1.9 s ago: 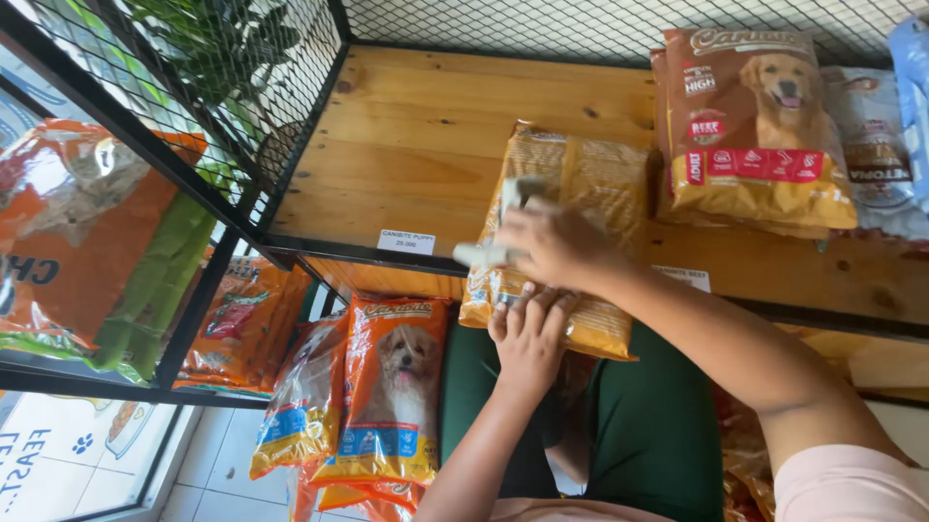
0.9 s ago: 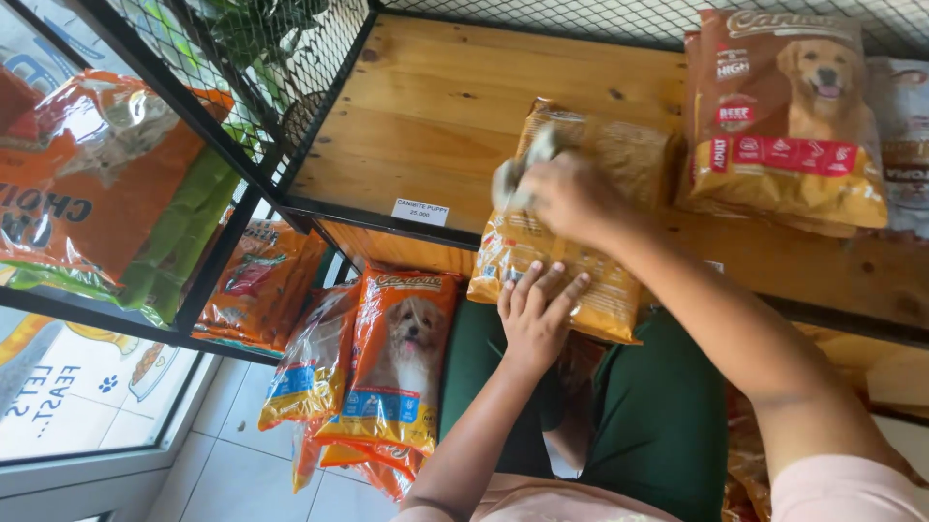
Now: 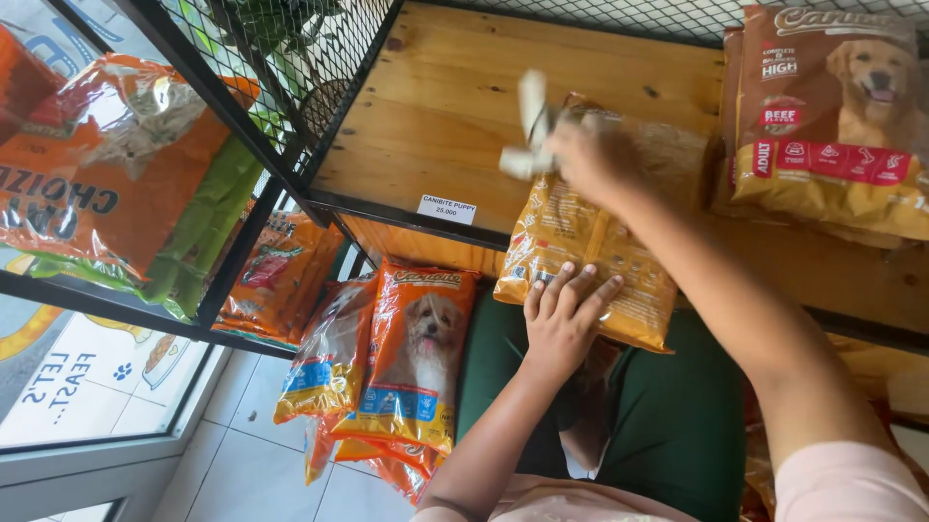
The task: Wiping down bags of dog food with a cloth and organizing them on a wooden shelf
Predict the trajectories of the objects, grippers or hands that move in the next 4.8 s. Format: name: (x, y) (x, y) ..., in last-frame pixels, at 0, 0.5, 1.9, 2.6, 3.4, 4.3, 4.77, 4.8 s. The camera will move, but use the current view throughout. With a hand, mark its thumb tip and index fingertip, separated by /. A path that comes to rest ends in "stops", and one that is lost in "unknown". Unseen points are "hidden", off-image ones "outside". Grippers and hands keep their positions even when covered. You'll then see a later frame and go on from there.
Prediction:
pale grey cloth: (531, 133) (677, 318) (592, 262) (671, 172) (698, 189) (627, 330) (480, 280) (463, 268)
brown and yellow Canibite dog food bag: (607, 225) (609, 216) (624, 212) (631, 234) (635, 234) (620, 211) (631, 226) (632, 224)
left hand: (604, 297)/(622, 278) (659, 375)/(645, 305) (588, 284)/(583, 275) (652, 175)/(655, 151) (685, 175)/(678, 162) (634, 361)/(621, 350) (481, 281)/(475, 291) (473, 275)/(467, 283)
right hand: (557, 158)/(553, 140) (708, 339)/(697, 316) (637, 311)/(660, 283) (664, 331)/(679, 294) (667, 328)/(680, 293) (620, 353)/(642, 318) (629, 348)/(667, 297) (630, 347)/(668, 297)

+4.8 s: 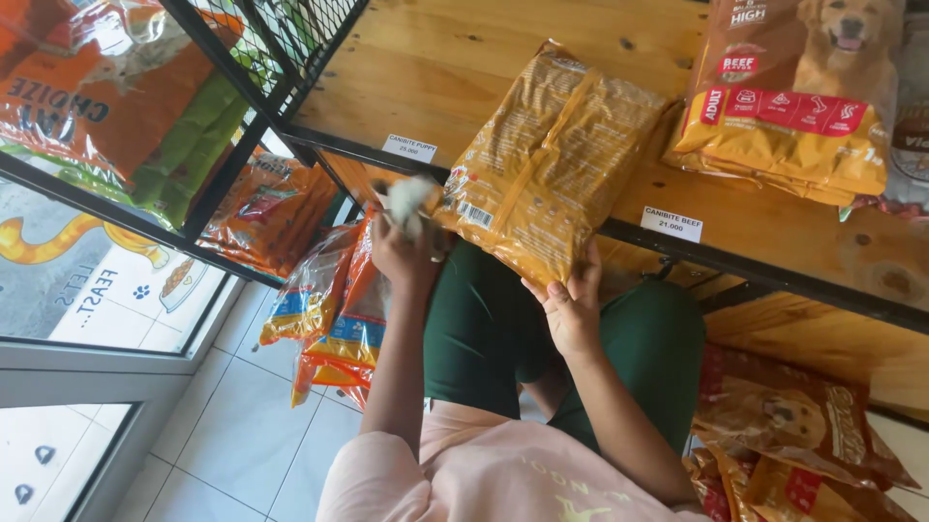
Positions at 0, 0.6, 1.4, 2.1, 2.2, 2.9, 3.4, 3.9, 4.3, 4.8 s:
pale grey cloth: (411, 206) (440, 245) (492, 279) (493, 144) (467, 90) (565, 115) (450, 51) (475, 113) (506, 185) (467, 258)
brown and yellow Canibite dog food bag: (555, 162) (544, 174) (536, 119) (485, 186) (491, 189) (500, 196) (499, 197) (495, 203) (483, 186) (504, 171)
left hand: (419, 213)/(415, 221) (443, 247)/(449, 262) (477, 262)/(485, 256) (461, 143)/(449, 145) (441, 78)/(425, 88) (546, 91)/(522, 98) (444, 44)/(438, 69) (481, 135)/(470, 126) (538, 229)/(534, 211) (459, 285)/(450, 278)
right hand: (552, 281)/(596, 237) (529, 242)/(545, 229) (526, 234)/(561, 183) (478, 266)/(445, 240) (475, 263)/(446, 238) (486, 281)/(460, 243) (490, 287)/(466, 244) (547, 314)/(518, 330) (546, 247)/(515, 232) (540, 251)/(517, 233)

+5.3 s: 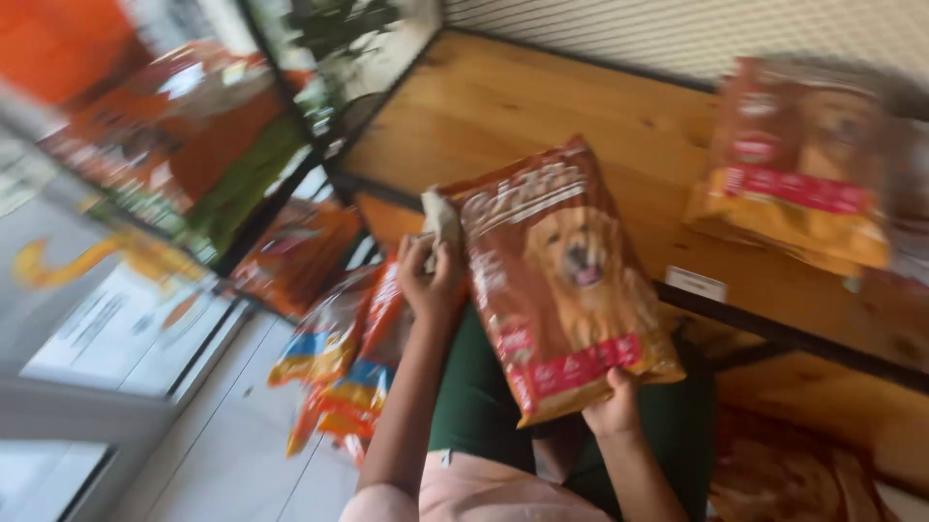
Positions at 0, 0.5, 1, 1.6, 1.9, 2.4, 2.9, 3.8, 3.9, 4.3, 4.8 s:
pale grey cloth: (440, 220) (557, 191) (555, 192) (560, 189) (562, 186) (564, 189) (563, 187) (570, 182) (560, 182) (554, 180) (545, 185)
brown and yellow Canibite dog food bag: (559, 278) (805, 240) (870, 166) (874, 144) (877, 138) (865, 165) (858, 148) (836, 144) stops
brown and yellow Canibite dog food bag: (791, 471) (791, 471) (791, 471) (791, 471) (791, 471) (791, 471) (791, 471) (791, 471) outside outside outside
left hand: (447, 249)/(446, 244) (548, 212)/(541, 206) (547, 211)/(541, 204) (552, 212)/(545, 202) (552, 210)/(546, 202) (552, 212)/(546, 204) (547, 208)/(542, 201) (543, 197)/(546, 192) (533, 195)/(538, 191) (529, 194)/(529, 190) (518, 199)/(520, 196)
right hand: (614, 373)/(604, 350) (840, 355)/(818, 330) outside/(886, 206) (909, 201)/(875, 193) (922, 199)/(869, 209) (897, 241)/(835, 267) (832, 231)/(793, 252) outside outside/(732, 513) (746, 511)/outside outside

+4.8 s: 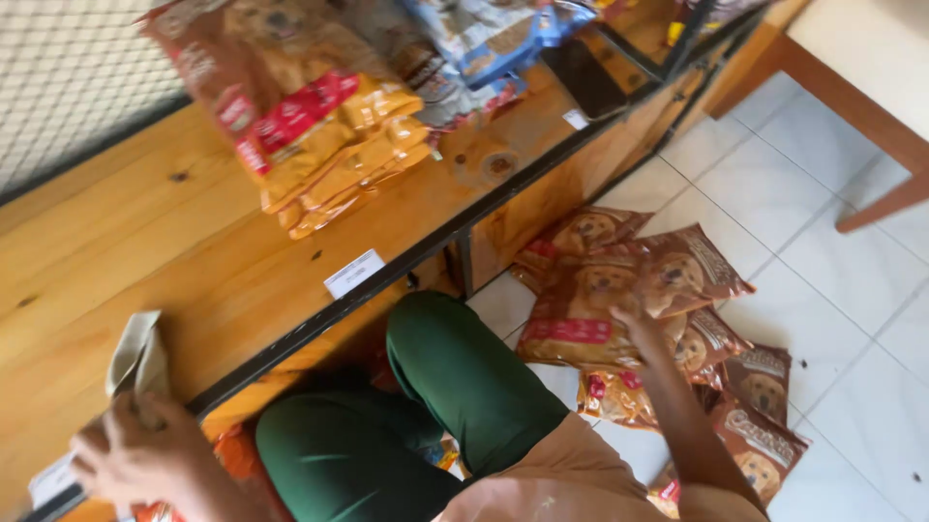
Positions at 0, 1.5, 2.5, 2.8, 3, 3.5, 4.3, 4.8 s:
pale grey cloth: (138, 365) (89, 443) (99, 257) (188, 326) (120, 260) (173, 289) (121, 258) (256, 423)
brown and yellow Canibite dog food bag: (584, 307) (164, 384) (173, 374) (159, 367) (176, 358) (170, 360) (177, 355) (125, 390)
left hand: (134, 406)/(132, 402) (58, 453)/(47, 443) (199, 395)/(135, 388) (205, 381)/(135, 376) (205, 385)/(139, 375) (203, 383)/(138, 374) (204, 385)/(137, 375) (155, 429)/(106, 402)
right hand: (611, 307)/(629, 293) (216, 359)/(153, 324) (102, 261)/(89, 254) (206, 350)/(183, 339) (128, 263)/(111, 254) (179, 303)/(160, 295) (132, 272)/(121, 261) (244, 404)/(224, 376)

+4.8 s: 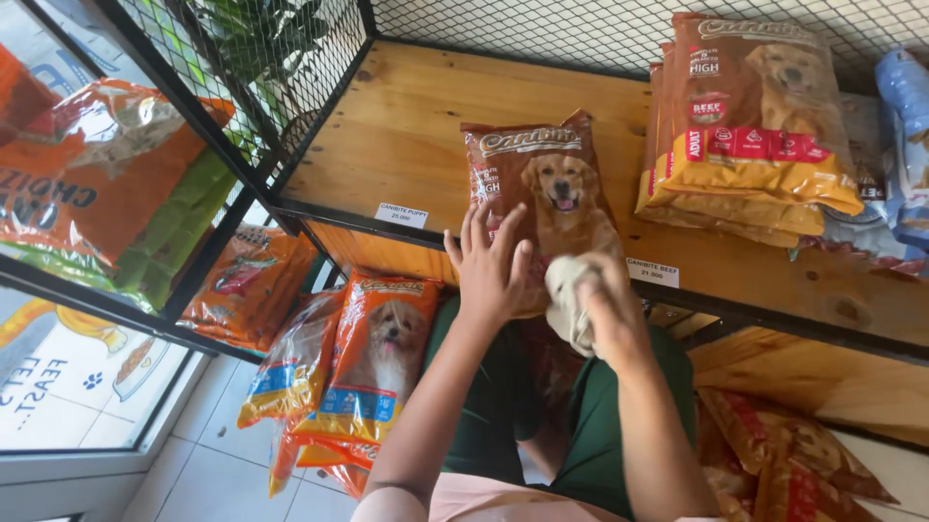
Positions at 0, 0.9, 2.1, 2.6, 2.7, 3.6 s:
pale grey cloth: (569, 300) (510, 128) (552, 200) (525, 121) (537, 118) (578, 136)
brown and yellow Canibite dog food bag: (540, 210) (550, 225) (547, 225) (556, 222) (555, 221) (550, 231)
left hand: (526, 244)/(523, 206) (510, 138)/(504, 122) (550, 239)/(547, 209) (532, 126)/(512, 124) (548, 124)/(522, 125) (578, 163)/(565, 141)
right hand: (586, 284)/(581, 257) (589, 270)/(592, 243) (588, 271)/(590, 247) (592, 267)/(595, 241) (593, 271)/(600, 242) (596, 281)/(598, 251)

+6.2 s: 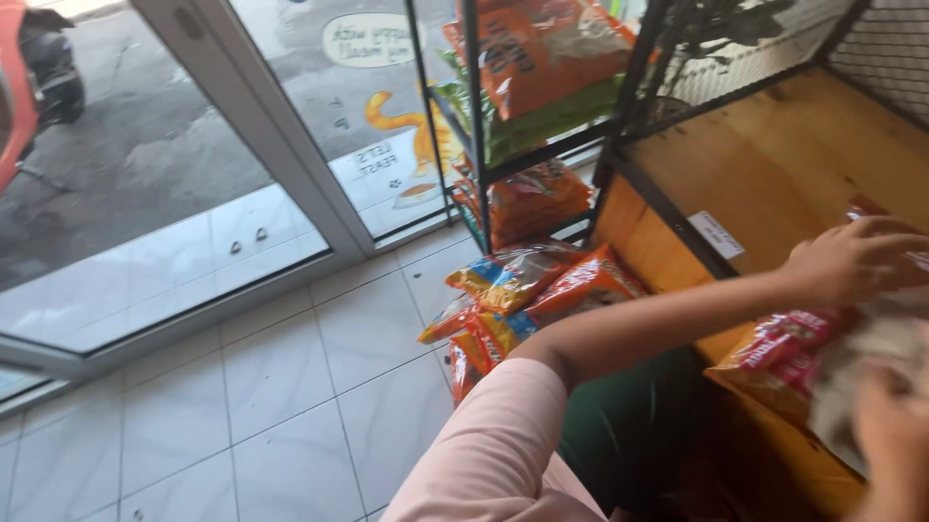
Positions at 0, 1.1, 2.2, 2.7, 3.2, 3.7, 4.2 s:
pale grey cloth: (864, 370) outside outside outside (919, 402) (791, 464) outside
brown and yellow Canibite dog food bag: (827, 341) (886, 393) (890, 390) (885, 389) (881, 383) (890, 392) (875, 402)
left hand: (887, 288)/(915, 271) outside outside outside outside outside (924, 315)/outside
right hand: (847, 358)/(873, 319) outside outside (870, 446)/(923, 422) (856, 418)/(882, 414) (802, 505)/(814, 487) outside

